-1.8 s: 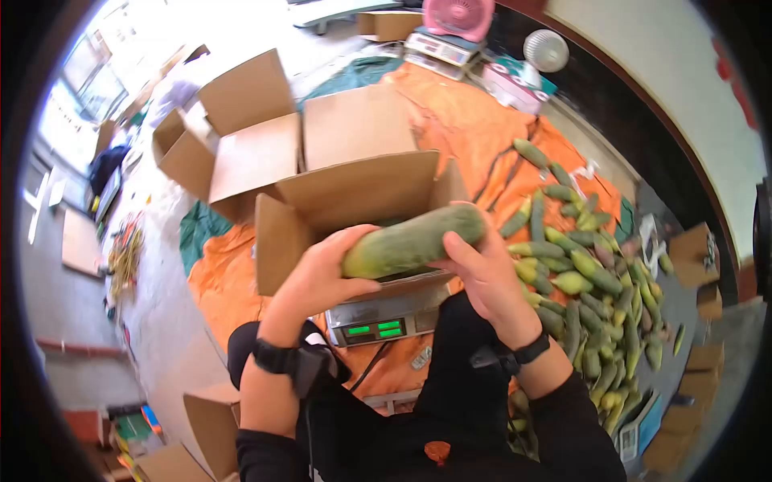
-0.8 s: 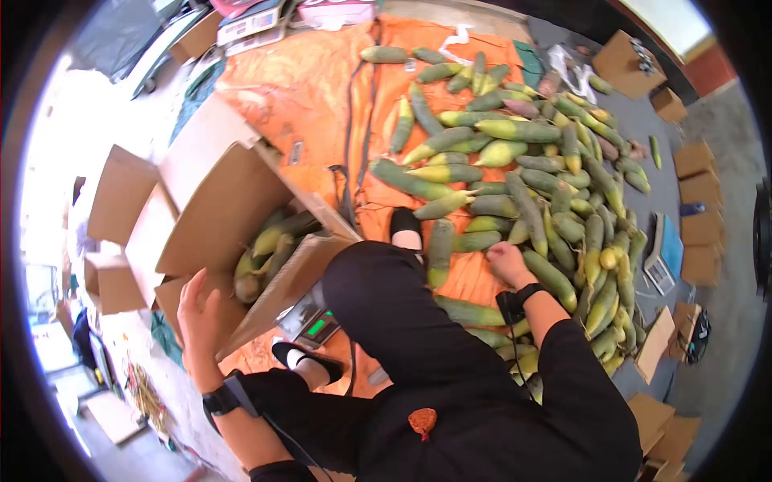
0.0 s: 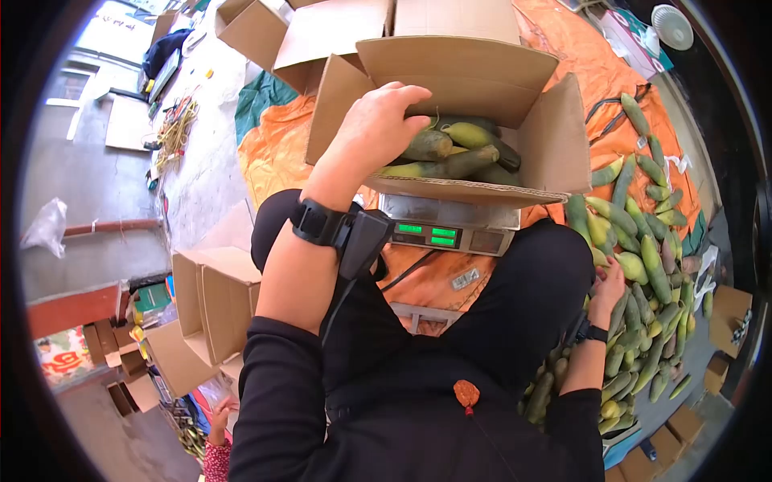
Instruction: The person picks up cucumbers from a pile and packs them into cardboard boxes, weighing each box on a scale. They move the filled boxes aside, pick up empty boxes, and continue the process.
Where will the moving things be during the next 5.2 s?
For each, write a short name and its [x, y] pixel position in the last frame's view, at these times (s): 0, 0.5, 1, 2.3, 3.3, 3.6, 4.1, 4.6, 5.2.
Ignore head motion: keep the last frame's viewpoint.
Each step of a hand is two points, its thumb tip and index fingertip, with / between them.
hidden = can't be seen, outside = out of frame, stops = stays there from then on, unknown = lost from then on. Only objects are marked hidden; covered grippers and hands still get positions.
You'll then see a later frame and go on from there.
yellow-green tapered cucumber: [595, 255] [684, 182] [510, 133] [462, 112] stops
short plump pale green cucumber: hidden hidden hidden [555, 291] [604, 279] [687, 188] [479, 134] [488, 116] [506, 121]
large green cucumber with yellow tip: [519, 339] [519, 339] [519, 339] [519, 339] [519, 339] [519, 339] [519, 339] [519, 339] [542, 333]
left hand: [425, 118]/[424, 96] [429, 123]/[430, 84] [462, 159]/[481, 107] [416, 114]/[429, 87] [454, 131]/[462, 102] [472, 122]/[479, 88] [492, 131]/[500, 109] [488, 111]/[488, 101] [455, 108]/[456, 92]
right hand: [615, 263]/[609, 257] [746, 263]/[740, 240] [645, 144]/[617, 132] [563, 307]/[572, 295] [595, 287]/[612, 274] [675, 203]/[703, 173] [515, 164]/[511, 112] [590, 271]/[598, 261] [502, 327]/[513, 312]

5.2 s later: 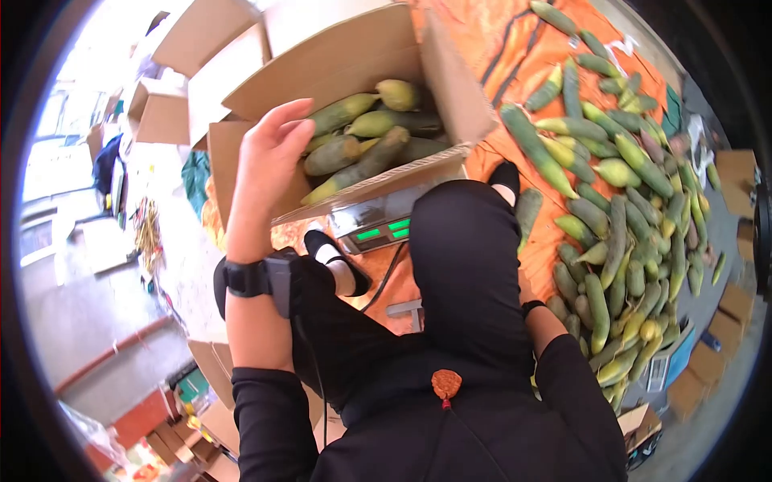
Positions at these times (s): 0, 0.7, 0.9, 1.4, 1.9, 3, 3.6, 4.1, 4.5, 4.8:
large green cucumber with yellow tip: [541, 281] [565, 266] [617, 226] [448, 63] [359, 93] [371, 113] stops
left hand: [308, 123]/[306, 104] [294, 127]/[296, 106] [290, 126]/[290, 101] [340, 147]/[300, 75] [298, 152]/[282, 109] [266, 124]/[258, 103] [283, 127]/[277, 106] [280, 132]/[280, 108] [299, 134]/[299, 109] [300, 133]/[297, 110]
right hand: [502, 290]/[507, 270] [555, 275]/[571, 252] [626, 237]/[647, 214] [577, 55]/[558, 9] [576, 124]/[572, 107] [544, 244]/[546, 241] [520, 235]/[533, 230] [578, 241]/[586, 236] [602, 262]/[622, 256] [599, 257]/[615, 254]

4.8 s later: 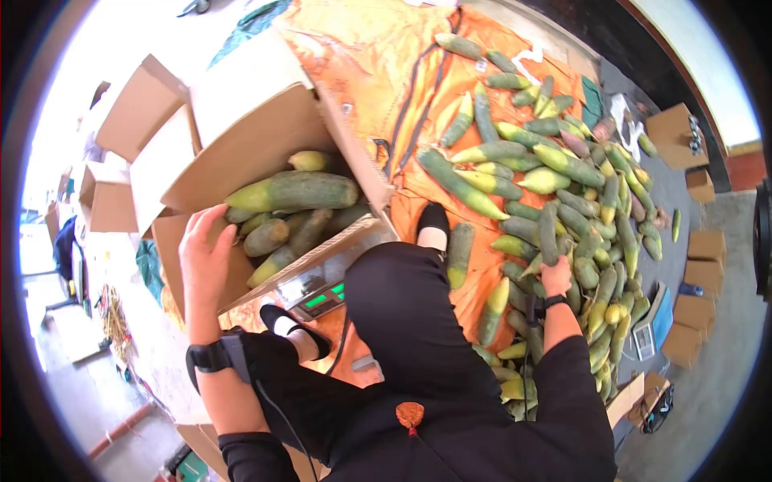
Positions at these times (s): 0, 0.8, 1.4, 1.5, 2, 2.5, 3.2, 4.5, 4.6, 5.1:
cardboard box of cucumbers: [275, 202] [275, 202] [275, 202] [275, 202] [275, 202] [276, 203] [269, 210] [256, 221] stops
empty cardboard box: [208, 455] [208, 455] [208, 455] [208, 455] [208, 455] [222, 460] [203, 459] [75, 166] [84, 158] [85, 162]
empty cardboard box: [226, 454] [226, 454] [226, 454] [226, 454] [226, 454] [268, 428] [250, 421] [139, 187] [148, 183] [138, 194]
long dark green cucumber: [549, 233] [276, 163] [299, 242] [264, 260] stops
left hand: [229, 229]/[223, 208] [222, 251]/[164, 200] [248, 267]/[236, 240] [225, 271]/[209, 245] [165, 394]/[145, 389] [251, 463]/[240, 462] [228, 453]/[225, 455] [92, 195]/[101, 184] [101, 189]/[109, 180] [123, 214]/[136, 210]
right hand: [541, 266]/[558, 258] [296, 217]/[283, 158] [297, 164]/[292, 134] [363, 130]/[360, 104] [390, 112]/[395, 92] [377, 125]/[388, 109] [354, 161]/[354, 145] [321, 191]/[324, 147] [316, 192]/[321, 150] [323, 188]/[322, 151]

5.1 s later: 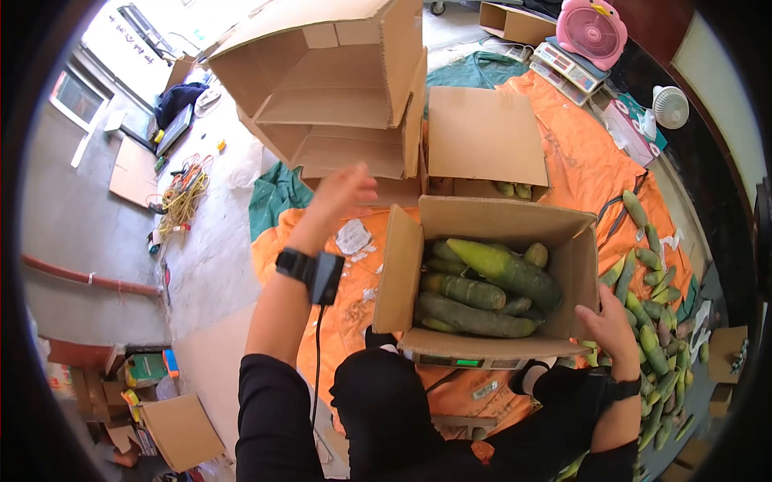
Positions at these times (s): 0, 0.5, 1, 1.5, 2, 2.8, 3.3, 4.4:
cardboard box of cucumbers: [489, 283] [501, 273] [473, 270] [294, 327] [275, 433] [306, 450] stops
empty cardboard box: [323, 63] [323, 63] [323, 63] [323, 63] [323, 63] [323, 63] [323, 63] [352, 30]
left hand: [362, 166]/[366, 170] [417, 282]/[394, 279] [367, 269]/[366, 265] [215, 360]/[212, 361] [229, 454]/[227, 457] [269, 476]/[266, 479] [226, 353]/[226, 341] [348, 43]/[357, 38]
right hand: [582, 311]/[589, 283] [590, 283]/[597, 285] [577, 275]/[578, 278] [362, 324]/[386, 318] [310, 428]/[324, 420] [335, 387]/[344, 384] [517, 338]/[516, 338] [552, 344]/[554, 329]

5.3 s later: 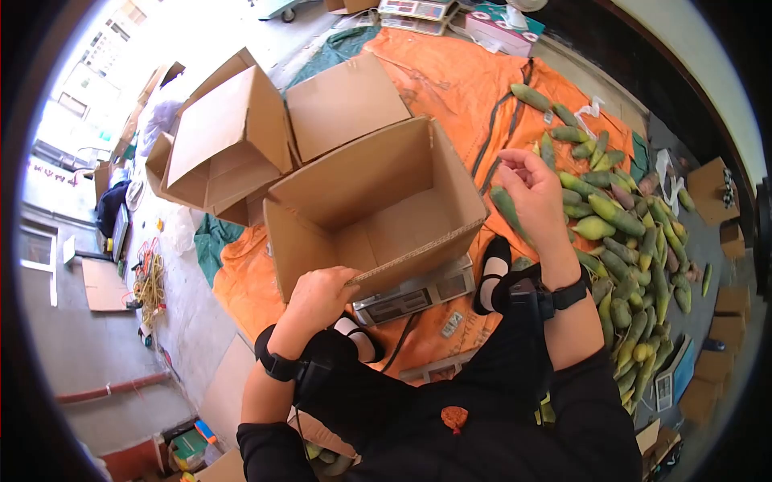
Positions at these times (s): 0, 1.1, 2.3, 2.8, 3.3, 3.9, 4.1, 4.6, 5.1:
curved cucumber with thin tail: hidden [553, 279] [558, 252] [568, 147] [389, 201] [376, 248] [377, 264] [386, 263] [386, 254]
left hand: [355, 290]/[358, 277] [330, 239]/[330, 224] [340, 245]/[339, 230] [337, 241]/[328, 216] [369, 272]/[354, 222] [352, 283]/[355, 254] [355, 287]/[362, 263] [357, 274]/[366, 255] [360, 263]/[361, 240]
right hand: [501, 168]/[500, 156] [577, 278]/[575, 280] [553, 277]/[567, 261] [550, 173]/[569, 132] [367, 233]/[373, 211] [553, 240]/[552, 235] [537, 294]/[539, 295] [509, 291]/[519, 287] [521, 277]/[521, 279]

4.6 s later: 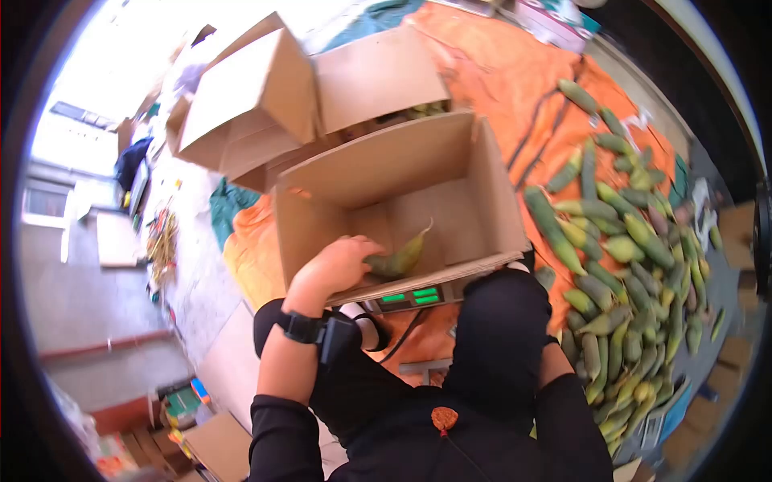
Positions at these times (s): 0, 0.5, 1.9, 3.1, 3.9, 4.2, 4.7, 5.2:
stubby dark green cucumber: hidden hidden [424, 220] [398, 209] [398, 209] [398, 209] [398, 209] hidden
plump green cucumber with pale tip: hidden hidden hidden hidden hidden [574, 312] [605, 186] [405, 229]
left hand: [366, 268]/[379, 248] [371, 258]/[375, 232] [372, 262]/[373, 238] [362, 236]/[370, 204] [352, 236]/[353, 206] [349, 235]/[349, 204] [355, 238]/[353, 194] [368, 275]/[371, 222]
right hand: [526, 300]/[537, 297] [542, 289]/[541, 289] [471, 188]/[466, 163] [527, 334]/[535, 322] [541, 337]/[539, 336] [584, 309]/[574, 307] [714, 226]/[689, 187] [506, 184]/[494, 163]

